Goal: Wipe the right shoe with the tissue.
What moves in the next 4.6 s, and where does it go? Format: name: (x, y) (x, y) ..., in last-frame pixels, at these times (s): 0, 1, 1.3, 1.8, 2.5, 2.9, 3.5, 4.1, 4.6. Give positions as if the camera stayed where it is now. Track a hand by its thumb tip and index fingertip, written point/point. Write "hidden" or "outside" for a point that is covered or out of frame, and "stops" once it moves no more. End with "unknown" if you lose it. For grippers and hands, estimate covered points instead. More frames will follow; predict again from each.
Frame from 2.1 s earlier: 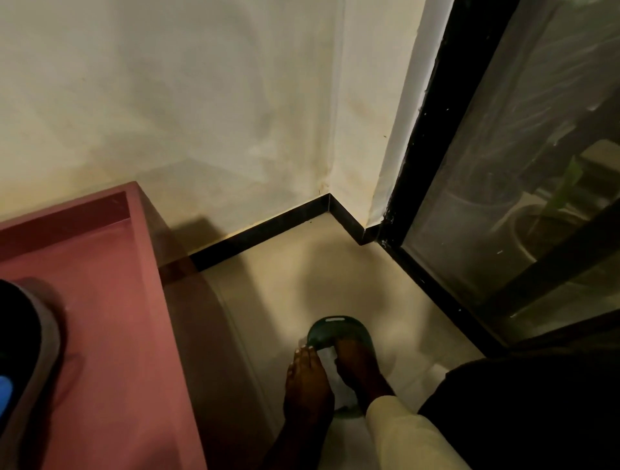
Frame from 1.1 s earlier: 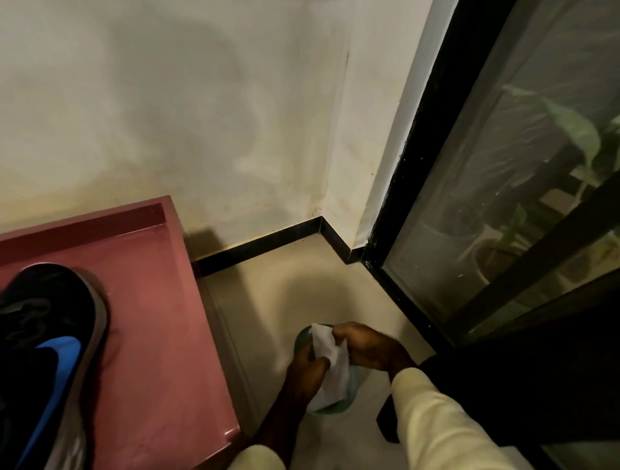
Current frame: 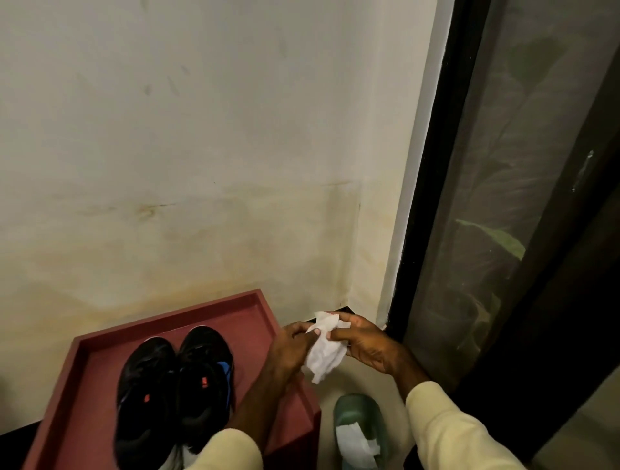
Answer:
white tissue: (325, 347) (238, 406) (247, 387) (259, 393) (210, 373) (211, 380) (220, 394) (216, 408) (215, 402)
black sneaker with blue swoosh: (205, 390) (205, 390) (205, 390) (212, 378) (231, 386) (229, 384) (228, 379) (227, 380) (226, 384)
left hand: (318, 332)/(319, 335) (236, 387)/(234, 378) (216, 351)/(192, 386) (242, 405)/(212, 406) (220, 392)/(212, 415) (208, 394)/(211, 404) (210, 380)/(195, 406) (212, 381)/(210, 406) (203, 379)/(218, 392)
right hand: (328, 338)/(320, 321) (225, 402)/(242, 394) (243, 380)/(246, 372) (261, 375)/(265, 364) (218, 379)/(210, 365) (216, 384)/(217, 359) (223, 395)/(220, 380) (219, 401)/(213, 388) (213, 406)/(206, 395)

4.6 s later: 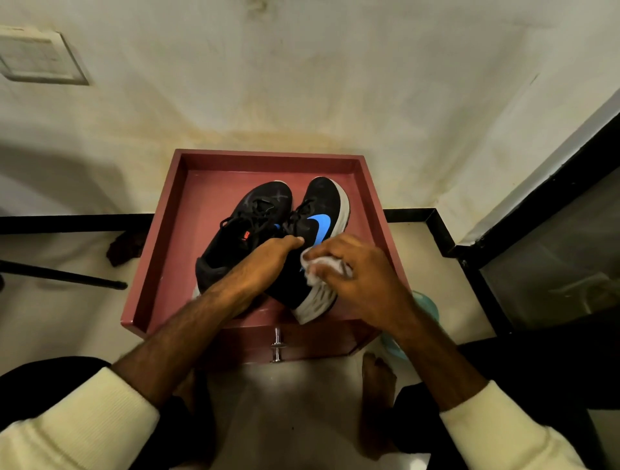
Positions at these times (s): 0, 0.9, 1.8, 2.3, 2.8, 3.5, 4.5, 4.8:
white tissue: (325, 266) (336, 263) (358, 236) (355, 246) (359, 244) (367, 242) (374, 244) (368, 223)
black sneaker with blue swoosh: (312, 244) (311, 250) (313, 263) (313, 268) stops
left hand: (307, 235)/(318, 253) (299, 226)/(289, 258) (314, 233)/(297, 263) (319, 255)/(301, 274) (324, 267)/(305, 276) (317, 267)/(297, 284) (319, 268)/(308, 277) (320, 268)/(303, 283)
right hand: (314, 266)/(308, 253) (326, 277)/(316, 261) (353, 235)/(350, 222) (347, 246)/(342, 234) (355, 242)/(351, 231) (362, 244)/(358, 234) (371, 239)/(369, 235) (368, 220)/(363, 214)

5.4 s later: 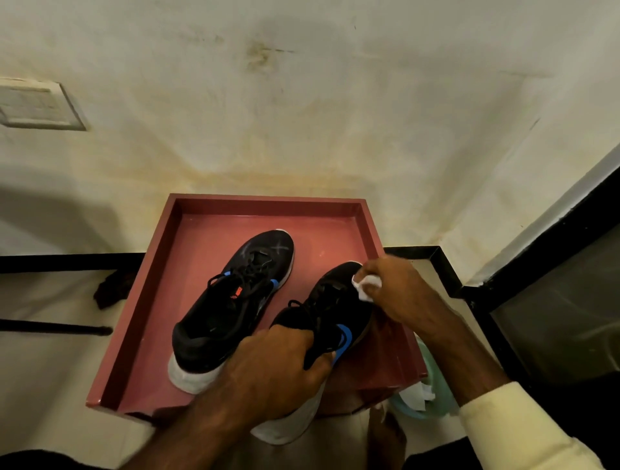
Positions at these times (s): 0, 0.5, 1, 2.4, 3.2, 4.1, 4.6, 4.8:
white tissue: (366, 285) (363, 286) (363, 289) (354, 293) (390, 254) (447, 221) (419, 215) (344, 244)
black sneaker with blue swoosh: (318, 339) (324, 345) (328, 346) (327, 353) (349, 300) (340, 236) (297, 232) (286, 241)
left hand: (335, 347)/(313, 353) (346, 358)/(330, 341) (354, 365)/(329, 342) (328, 311)/(337, 329) (334, 288)/(335, 306) (355, 257)/(364, 249) (330, 256)/(321, 260) (327, 254)/(319, 276)
right hand: (367, 281)/(357, 278) (367, 286)/(360, 283) (365, 287)/(356, 283) (360, 299)/(350, 296) (390, 252)/(381, 240) (445, 212)/(448, 194) (414, 210)/(412, 190) (348, 237)/(339, 217)

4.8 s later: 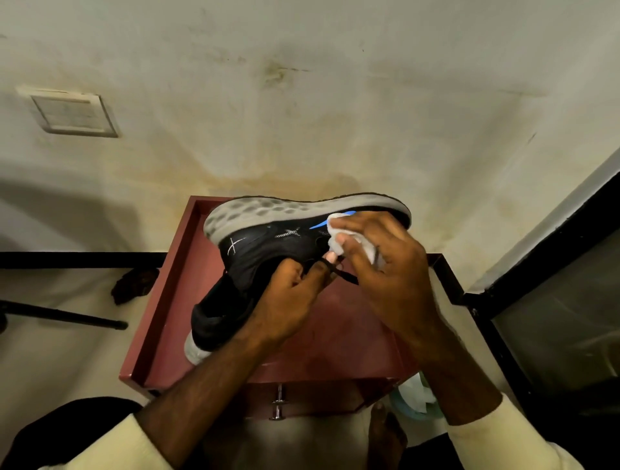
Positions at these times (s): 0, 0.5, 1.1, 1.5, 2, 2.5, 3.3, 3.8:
white tissue: (351, 238) (346, 236) (363, 233) (378, 230) (368, 230) (360, 228) (341, 235) (307, 248)
left hand: (336, 246)/(328, 267) (333, 256)/(320, 284) (326, 255)/(312, 278) (330, 253)/(323, 274) (341, 255)/(340, 271) (327, 255)/(337, 244) (325, 263)/(320, 284) (324, 274)/(332, 276)
right hand: (354, 232)/(346, 215) (341, 234)/(331, 218) (358, 227)/(348, 212) (371, 225)/(365, 211) (365, 222)/(360, 206) (372, 221)/(365, 203) (345, 231)/(331, 218) (315, 247)/(303, 228)

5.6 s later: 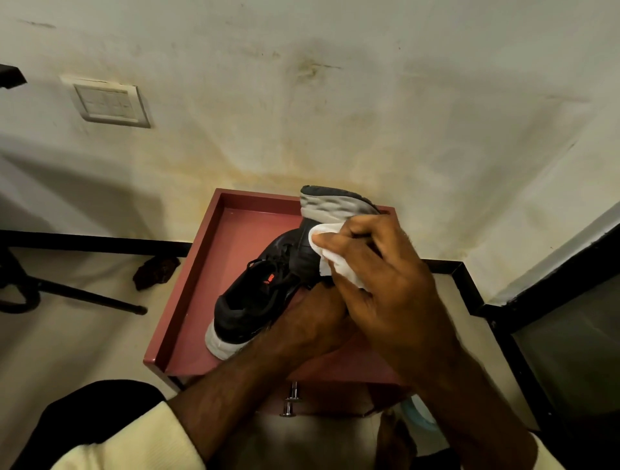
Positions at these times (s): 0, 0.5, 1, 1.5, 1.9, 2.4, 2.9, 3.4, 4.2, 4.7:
white tissue: (331, 252) (334, 274) (356, 241) (409, 221) (384, 271) (400, 246) (378, 266) (385, 263) (380, 290) (404, 309)
black sneaker with blue swoosh: (334, 233) (353, 230) (342, 237) (364, 302) (343, 319) (337, 328) (328, 322) (340, 309) (346, 273) (370, 318)
left hand: (357, 307)/(355, 281) (358, 308)/(360, 279) (363, 296)/(374, 280) (354, 250)/(341, 285) (348, 235)/(326, 284) (357, 246)/(323, 288) (340, 231)/(315, 275) (341, 222)/(318, 267) (334, 194)/(317, 254) (396, 264)/(356, 278)
right hand: (344, 262)/(329, 239) (344, 270)/(328, 239) (357, 251)/(346, 228) (411, 220)/(404, 195) (377, 267)/(367, 249) (398, 242)/(389, 227) (369, 269)/(363, 251) (379, 263)/(372, 245) (372, 288)/(361, 270) (395, 303)/(388, 302)

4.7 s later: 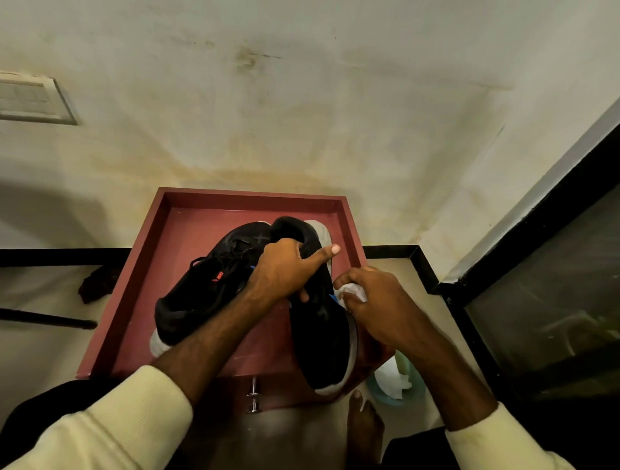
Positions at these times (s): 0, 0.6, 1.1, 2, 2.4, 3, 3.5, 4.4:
white tissue: (351, 293) (359, 339) (365, 337) (393, 333) (418, 323) (448, 269) (406, 280) (385, 277)
black sneaker with blue swoosh: (318, 305) (313, 301) (318, 300) (328, 290) (336, 292) (343, 279) (338, 279) (339, 268)
left hand: (339, 250)/(304, 268) (329, 244)/(300, 267) (328, 259)/(300, 259) (323, 229)/(302, 255) (316, 228)/(295, 263) (316, 229)/(285, 267) (313, 249)/(318, 267) (310, 247)/(321, 262)
right hand: (341, 288)/(336, 287) (348, 336)/(347, 328) (357, 332)/(357, 329) (379, 329)/(379, 311) (402, 317)/(403, 293) (446, 269)/(436, 240) (406, 289)/(402, 262) (389, 284)/(388, 255)

